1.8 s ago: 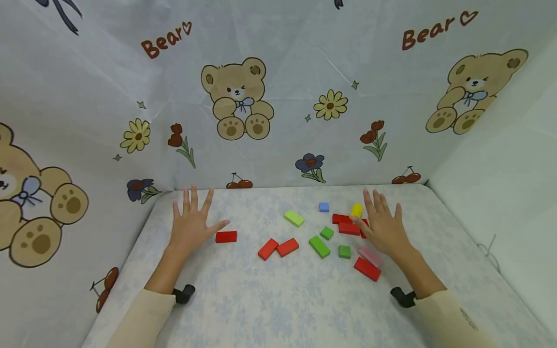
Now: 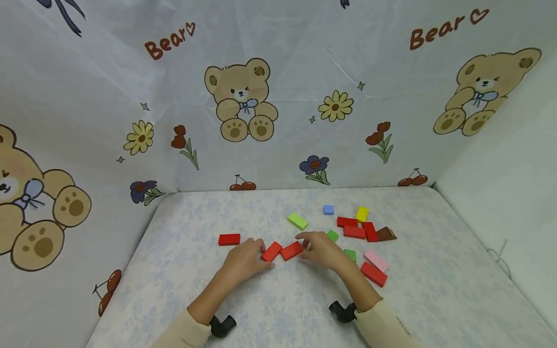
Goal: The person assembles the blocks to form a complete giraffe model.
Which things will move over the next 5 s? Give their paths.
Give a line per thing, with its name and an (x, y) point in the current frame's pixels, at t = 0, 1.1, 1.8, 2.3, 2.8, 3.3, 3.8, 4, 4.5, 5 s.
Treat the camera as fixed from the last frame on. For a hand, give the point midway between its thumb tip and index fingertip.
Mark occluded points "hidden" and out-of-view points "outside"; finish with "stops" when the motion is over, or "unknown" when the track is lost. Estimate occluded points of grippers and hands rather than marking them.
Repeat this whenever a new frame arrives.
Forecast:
red rectangular block: (292, 250) (292, 257) (284, 260) (278, 261) stops
left hand: (272, 262) (268, 252) stops
right hand: (301, 249) (301, 258) (295, 263) (288, 254) (286, 258) (285, 260) (286, 257) (291, 252) (320, 245) (330, 252)

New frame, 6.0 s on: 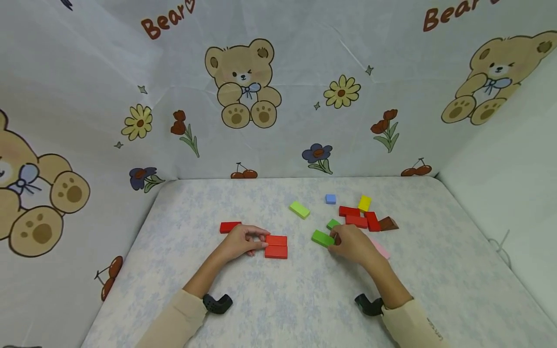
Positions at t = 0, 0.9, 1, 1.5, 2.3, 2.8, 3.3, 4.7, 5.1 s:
green rectangular block: (323, 239) (310, 241) (307, 241) (300, 241) stops
red rectangular block: (379, 265) (379, 265) (379, 265) (379, 265) (379, 265) (379, 265) (379, 265) (373, 265) (359, 263)
right hand: (332, 246) (319, 244) (316, 244) (309, 244) (310, 241) (336, 223) (367, 236) (381, 274) (367, 270)

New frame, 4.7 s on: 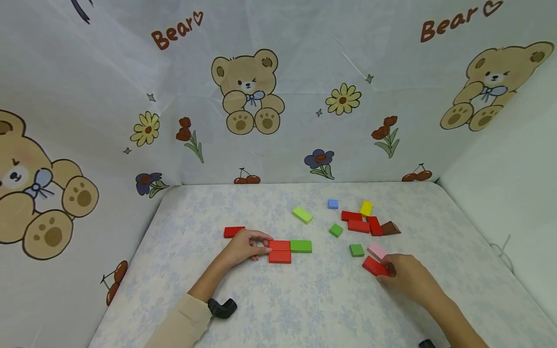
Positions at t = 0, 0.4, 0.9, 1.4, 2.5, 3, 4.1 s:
red rectangular block: (376, 268) (363, 265) (347, 264) (334, 265) (311, 260) (309, 260) (302, 256)
right hand: (384, 277) (370, 274) (355, 271) (342, 271) (321, 265) (327, 267) (331, 254)

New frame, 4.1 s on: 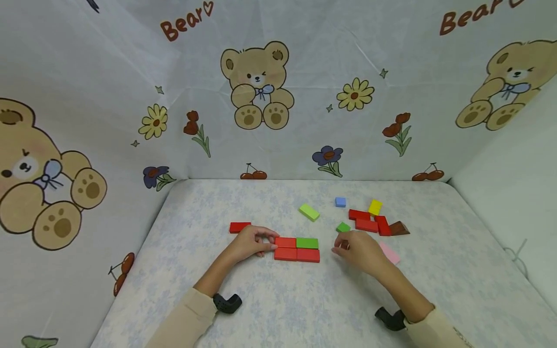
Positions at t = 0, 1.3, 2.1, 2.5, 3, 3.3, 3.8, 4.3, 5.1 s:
pink rectangular block: (389, 253) (381, 253) (323, 275) (303, 278) (293, 272) (292, 272) (288, 275) (282, 273) (280, 273)
right hand: (338, 253) (388, 262) (329, 285) (309, 287) (299, 283) (300, 286) (297, 290) (292, 282) (289, 287)

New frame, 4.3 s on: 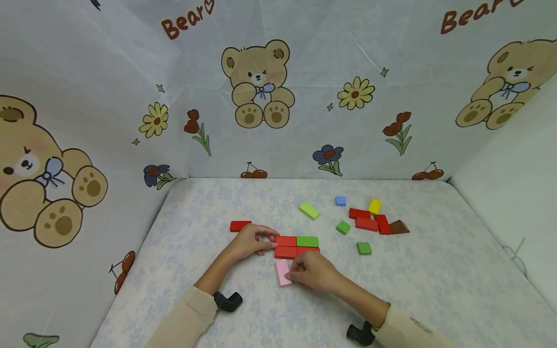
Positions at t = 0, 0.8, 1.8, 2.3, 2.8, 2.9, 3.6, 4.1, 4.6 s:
right hand: (292, 281) (290, 286) (287, 290) (286, 289) (303, 265) (313, 256) (375, 219) (372, 227) (370, 226)

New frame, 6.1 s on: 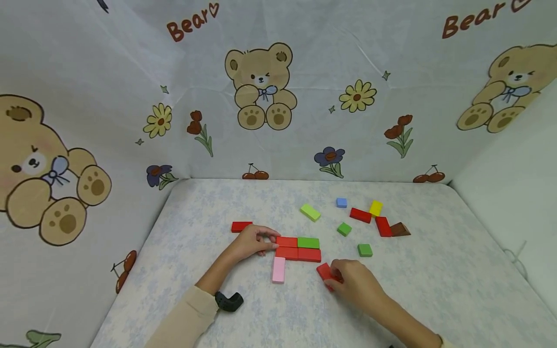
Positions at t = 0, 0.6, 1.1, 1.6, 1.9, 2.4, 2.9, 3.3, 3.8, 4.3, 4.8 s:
red rectangular block: (327, 276) (324, 279) (321, 278) (318, 274) stops
small green square block: (365, 250) (365, 250) (365, 250) (365, 250) (365, 250) (365, 250) (365, 250) (366, 249) (363, 252) (350, 250) (317, 269)
right hand: (331, 285) (333, 287) (331, 286) (327, 282) (326, 282) (328, 277) (365, 245) (367, 253) (366, 255) (353, 254) (320, 275)

